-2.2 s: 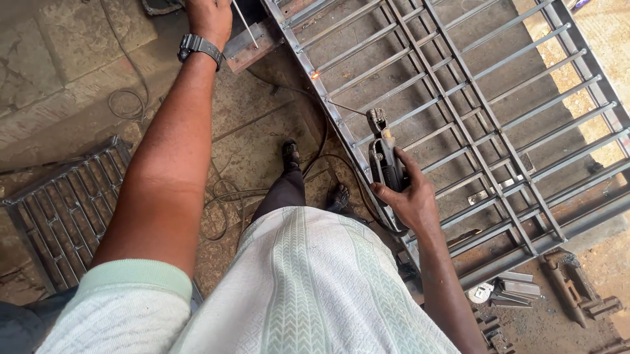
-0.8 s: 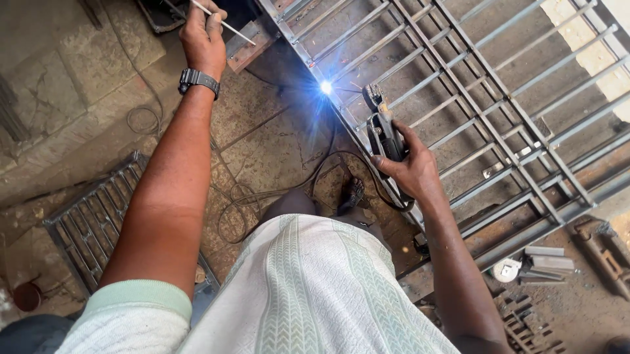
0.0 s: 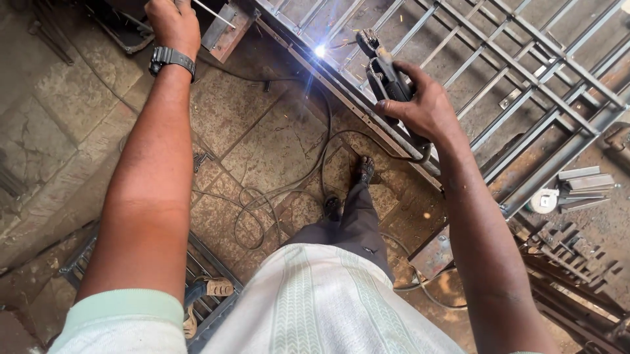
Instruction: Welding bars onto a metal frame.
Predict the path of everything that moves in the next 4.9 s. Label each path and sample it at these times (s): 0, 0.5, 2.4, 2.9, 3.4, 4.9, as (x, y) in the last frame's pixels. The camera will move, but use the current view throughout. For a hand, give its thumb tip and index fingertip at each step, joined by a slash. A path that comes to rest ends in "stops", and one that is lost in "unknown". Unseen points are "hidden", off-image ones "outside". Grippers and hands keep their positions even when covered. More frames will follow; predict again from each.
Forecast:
black electrode holder with electrode: (387, 77) (385, 74) (402, 93) (403, 93) (404, 96) (401, 90)
long grey welding rod: (207, 8) (215, 3) hidden outside stops
right hand: (377, 111)/(400, 65) (372, 111)/(397, 65) (398, 126)/(418, 85) (399, 126)/(419, 87) (400, 128)/(419, 89) (391, 126)/(415, 85)

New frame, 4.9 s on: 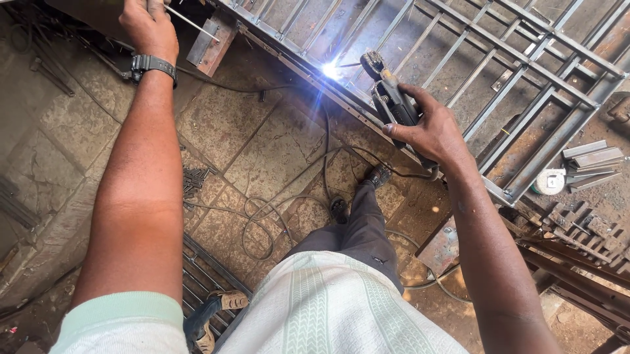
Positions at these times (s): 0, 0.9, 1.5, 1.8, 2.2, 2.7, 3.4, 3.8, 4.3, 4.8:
black electrode holder with electrode: (392, 96) (391, 101) (422, 118) (413, 125) (415, 126) (415, 126) (416, 124) (413, 125) stops
long grey welding rod: (183, 18) (186, 17) (162, 15) stops
left hand: outside outside (142, 1)/outside outside outside outside outside outside stops
right hand: (384, 133)/(405, 89) (387, 135)/(403, 92) (417, 151)/(437, 111) (412, 158)/(427, 116) (410, 160)/(427, 118) (411, 161)/(428, 119) (408, 158)/(428, 119) (410, 159)/(426, 118) (403, 161)/(422, 119) (402, 160)/(422, 118)

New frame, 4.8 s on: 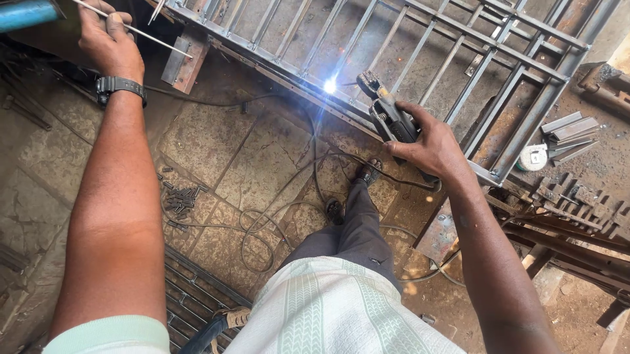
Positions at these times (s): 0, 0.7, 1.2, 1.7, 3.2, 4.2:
black electrode holder with electrode: (390, 115) (390, 114) (420, 129) (415, 134) stops
long grey welding rod: (128, 27) (132, 27) (114, 24) (121, 20) (117, 18) (123, 20)
left hand: (114, 17)/(110, 8) (115, 15)/(112, 8) (98, 17)/(98, 12) (105, 13)/(104, 5) stops
right hand: (387, 151)/(403, 105) (389, 149)/(402, 105) (418, 163)/(434, 118) (411, 168)/(428, 124) (408, 165)/(424, 124) (405, 167)/(422, 125)

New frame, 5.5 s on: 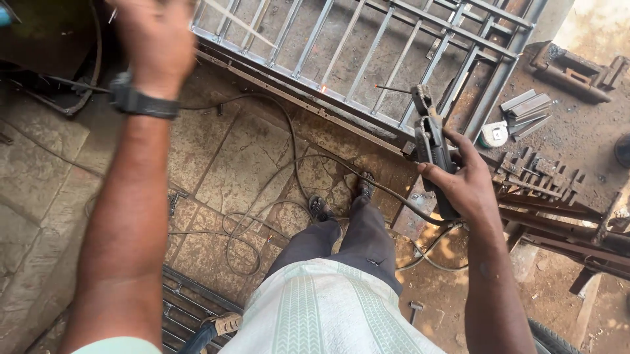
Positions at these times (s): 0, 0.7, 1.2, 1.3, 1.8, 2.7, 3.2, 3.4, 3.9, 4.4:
black electrode holder with electrode: (431, 140) (401, 125) (397, 123) (396, 123) (398, 123) (396, 120) (397, 120) (396, 120) (394, 119) (462, 120)
long grey welding rod: (231, 18) (299, 31) (293, 30) stops
left hand: outside outside/(300, 7) outside/(291, 6) outside/(290, 7) (284, 1)/(286, 7) stops
right hand: (421, 170)/(446, 128) (397, 156)/(411, 114) (394, 153)/(409, 113) (395, 153)/(409, 113) (394, 153)/(410, 114) (394, 150)/(411, 112) (393, 149)/(410, 111) (393, 149)/(409, 110) (390, 148)/(408, 109) (457, 153)/(474, 109)

